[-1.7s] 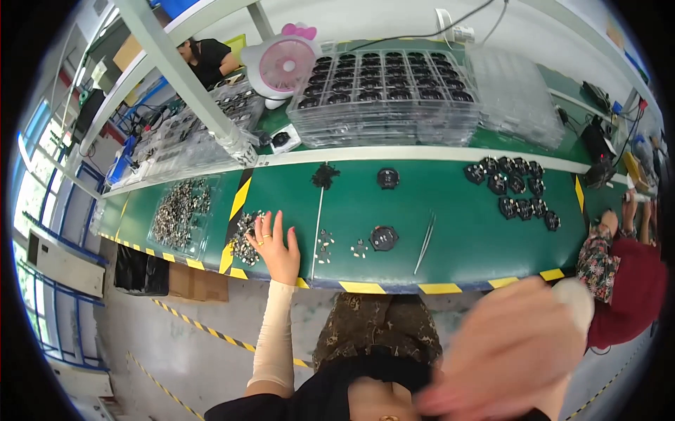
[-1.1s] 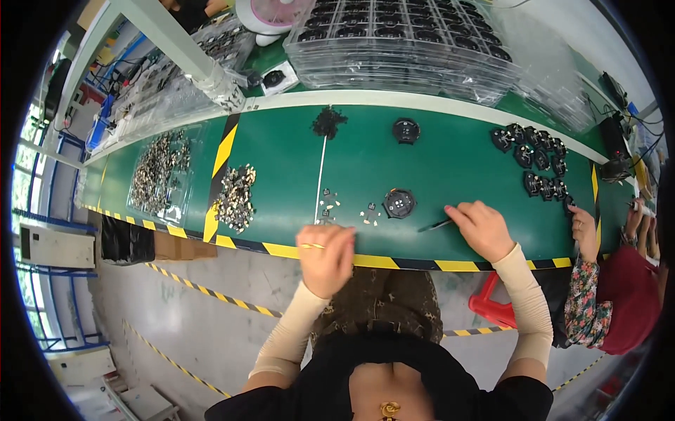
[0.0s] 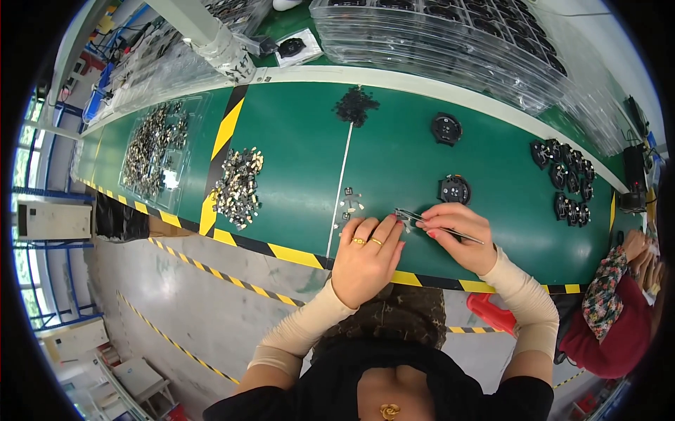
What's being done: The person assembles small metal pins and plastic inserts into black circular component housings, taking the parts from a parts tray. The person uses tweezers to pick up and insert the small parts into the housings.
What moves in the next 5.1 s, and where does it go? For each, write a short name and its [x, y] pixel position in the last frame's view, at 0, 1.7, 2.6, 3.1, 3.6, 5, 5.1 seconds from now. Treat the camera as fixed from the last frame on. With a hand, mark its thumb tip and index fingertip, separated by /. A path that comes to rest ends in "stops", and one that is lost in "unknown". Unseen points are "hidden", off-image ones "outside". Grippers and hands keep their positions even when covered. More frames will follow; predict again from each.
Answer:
metal tweezers: [439, 226] [420, 226] [434, 222] [439, 225] [445, 228] [491, 239] [491, 240]
black round housing: [455, 191] [455, 191] [455, 191] [455, 191] [455, 191] [437, 240] [436, 240]
small flex circuit insert: [405, 220] [400, 219] [401, 217] [402, 217] [403, 217] [444, 230] [443, 232]
left hand: [397, 244]/[400, 223] [398, 246]/[397, 225] [393, 247]/[399, 227] [392, 247]/[400, 226] [389, 247]/[399, 226] [413, 267]/[431, 251] [413, 266]/[431, 251]
right hand: [432, 232]/[425, 224] [436, 250]/[427, 241] [443, 237]/[434, 230] [444, 235]/[434, 228] [444, 237]/[434, 230] [489, 236]/[497, 231] [487, 237]/[495, 233]

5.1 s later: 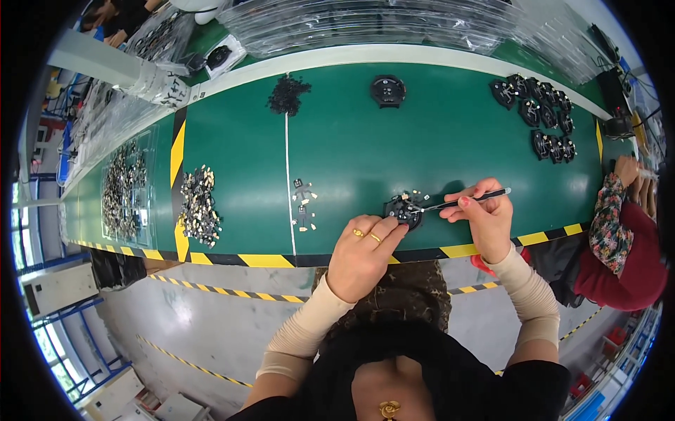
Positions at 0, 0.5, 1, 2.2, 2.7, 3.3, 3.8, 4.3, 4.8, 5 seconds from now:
metal tweezers: [464, 200] [457, 201] [456, 196] hidden [386, 151] [348, 198] [368, 152] [451, 195] [447, 209] [447, 210]
black round housing: [403, 213] [403, 212] [403, 211] [583, 125] stops
black round housing: [387, 91] [387, 91] [387, 91] [387, 91] [376, 110] [366, 138] [366, 138] [386, 214] stops
small flex circuit insert: [302, 189] [302, 189] [302, 189] [302, 189] [302, 189] [302, 189] [340, 148] [396, 193] [391, 207] [391, 207]
right hand: [462, 196]/[471, 190] [455, 198]/[466, 193] [455, 193]/[461, 182] [575, 119]/[582, 122] [387, 141]/[380, 120] [366, 242]/[355, 213] [400, 183]/[383, 176] [456, 189]/[459, 184] [445, 205]/[453, 201] [444, 206]/[451, 202]

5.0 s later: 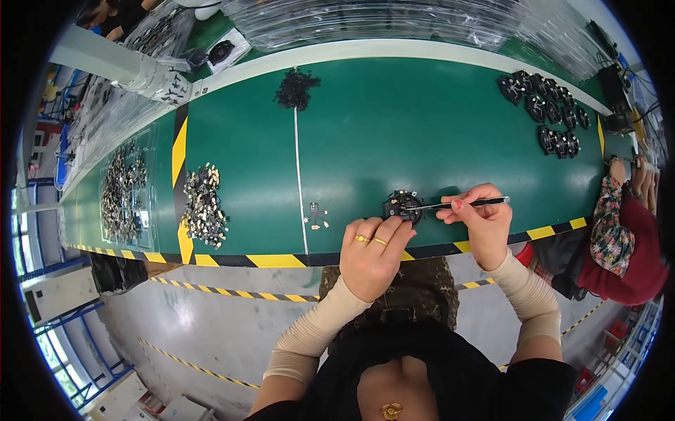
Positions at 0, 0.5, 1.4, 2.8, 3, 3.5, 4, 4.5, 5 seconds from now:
metal tweezers: [459, 204] [458, 202] hidden [358, 214] [341, 208] [424, 138] [430, 124] [434, 114] [463, 201]
black round housing: hidden hidden hidden hidden hidden hidden outside [371, 193] [392, 211]
small flex circuit insert: [315, 214] [315, 214] [315, 214] [315, 214] [316, 206] [371, 114] [378, 100] [377, 87] [418, 180]
left hand: [407, 235]/[407, 224] [405, 234]/[407, 222] [387, 237]/[401, 227] [327, 233]/[323, 215] [320, 235]/[313, 216] outside outside [373, 187]/[366, 161] [397, 238]/[397, 216]
right hand: [455, 201]/[463, 196] [455, 197]/[461, 193] [563, 121]/[569, 115] [387, 236]/[366, 228] [385, 227]/[361, 224] [418, 140]/[409, 134] [420, 127]/[412, 117] [428, 113]/[418, 102] [457, 199]/[450, 191]

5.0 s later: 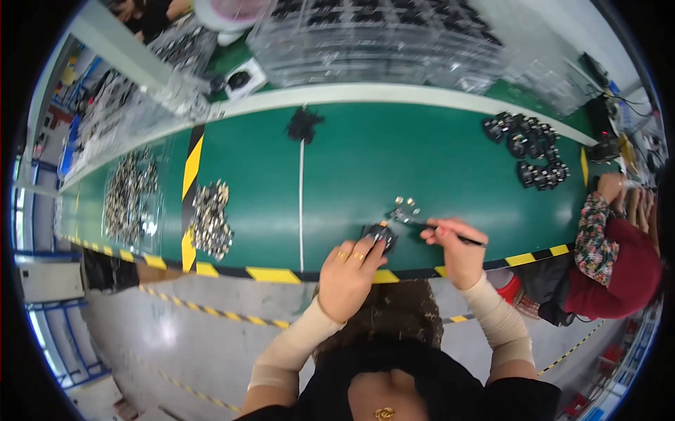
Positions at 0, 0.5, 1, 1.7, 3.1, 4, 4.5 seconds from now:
metal tweezers: [443, 230] [444, 229] [440, 226] [430, 223] [378, 228] [532, 135] [567, 111]
black round housing: [379, 238] [379, 242] [379, 237] [380, 239] [370, 237] [562, 123] hidden
small flex circuit insert: [402, 210] [401, 215] [388, 226] [379, 231] hidden hidden hidden
left hand: [382, 263]/[383, 242] [371, 267]/[380, 253] [375, 262]/[380, 250] [376, 264]/[381, 253] [365, 259]/[375, 251] [364, 263]/[377, 256] [335, 236]/[354, 222]
right hand: [438, 229]/[431, 222] [441, 227]/[453, 222] [439, 222]/[450, 216] [427, 220]/[440, 213] [377, 238]/[374, 222] [558, 125]/[563, 121] [558, 112]/[566, 112]

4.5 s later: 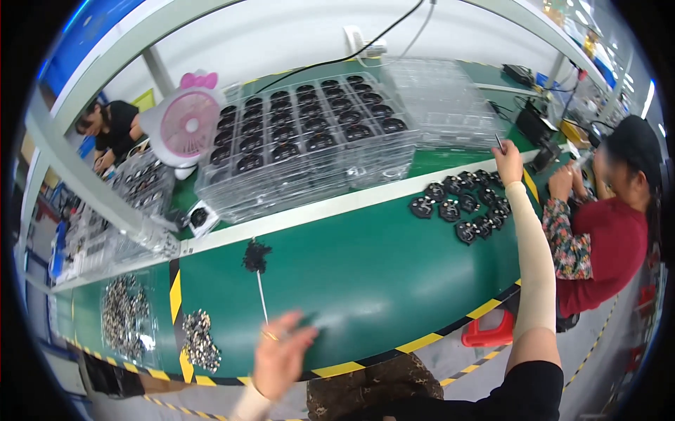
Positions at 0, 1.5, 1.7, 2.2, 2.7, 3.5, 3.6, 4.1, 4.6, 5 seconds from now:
metal tweezers: [500, 143] [326, 122] [320, 119] [338, 184] [310, 114] hidden hidden hidden hidden hidden
black round housing: hidden [290, 147] [286, 135] [306, 205] [295, 232] stops
black round housing: hidden [322, 142] [315, 138] [330, 205] [352, 209] stops
black round housing: hidden hidden hidden [306, 218] [291, 216] stops
black round housing: hidden hidden hidden hidden [255, 141] [259, 139] [260, 134] [270, 130] [272, 119] [296, 221]
black round housing: hidden hidden hidden hidden [286, 132] [289, 128] [303, 100] [319, 93] [337, 83] [351, 207]
left hand: [305, 341]/[315, 328] [293, 144]/[282, 133] [290, 132]/[283, 131] [309, 198]/[307, 194] [229, 152]/[228, 147] [260, 132]/[248, 130] [267, 131]/[256, 127] [283, 128]/[271, 126] [281, 121]/[269, 118] [305, 215]/[299, 210]
right hand: [492, 149]/[501, 144] [321, 134]/[333, 125] [314, 136]/[326, 124] [326, 193]/[340, 189] [321, 120]/[326, 117] [285, 133]/[293, 116] [295, 103]/[308, 96] [327, 97]/[334, 88] [339, 78]/[345, 69] [345, 203]/[350, 192]

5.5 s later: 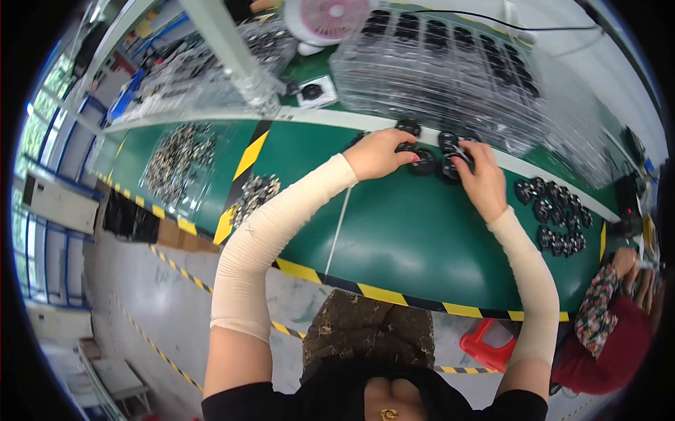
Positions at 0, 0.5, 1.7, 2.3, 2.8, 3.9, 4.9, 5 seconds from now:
metal tweezers: hidden hidden [392, 203] [401, 202] [405, 201] [399, 205] [384, 245] [384, 250]
bunch of small flex circuit inserts: hidden hidden [339, 226] [377, 250] stops
bunch of small flex circuit inserts: hidden hidden [380, 221] [383, 221] [371, 221] [376, 220] [372, 216] [364, 220]
left hand: [409, 155]/[407, 136] [282, 240]/[276, 227] [336, 229]/[335, 220] [372, 234]/[369, 217] [364, 226]/[364, 218] [369, 222]/[372, 217] [363, 215]/[361, 207] [349, 218]/[348, 208]
right hand: [457, 161]/[462, 146] [309, 198]/[291, 189] [379, 223]/[380, 207] [391, 221]/[385, 209] [389, 212]/[384, 205] [383, 214]/[378, 217] [392, 243]/[381, 232] [393, 249]/[379, 240]

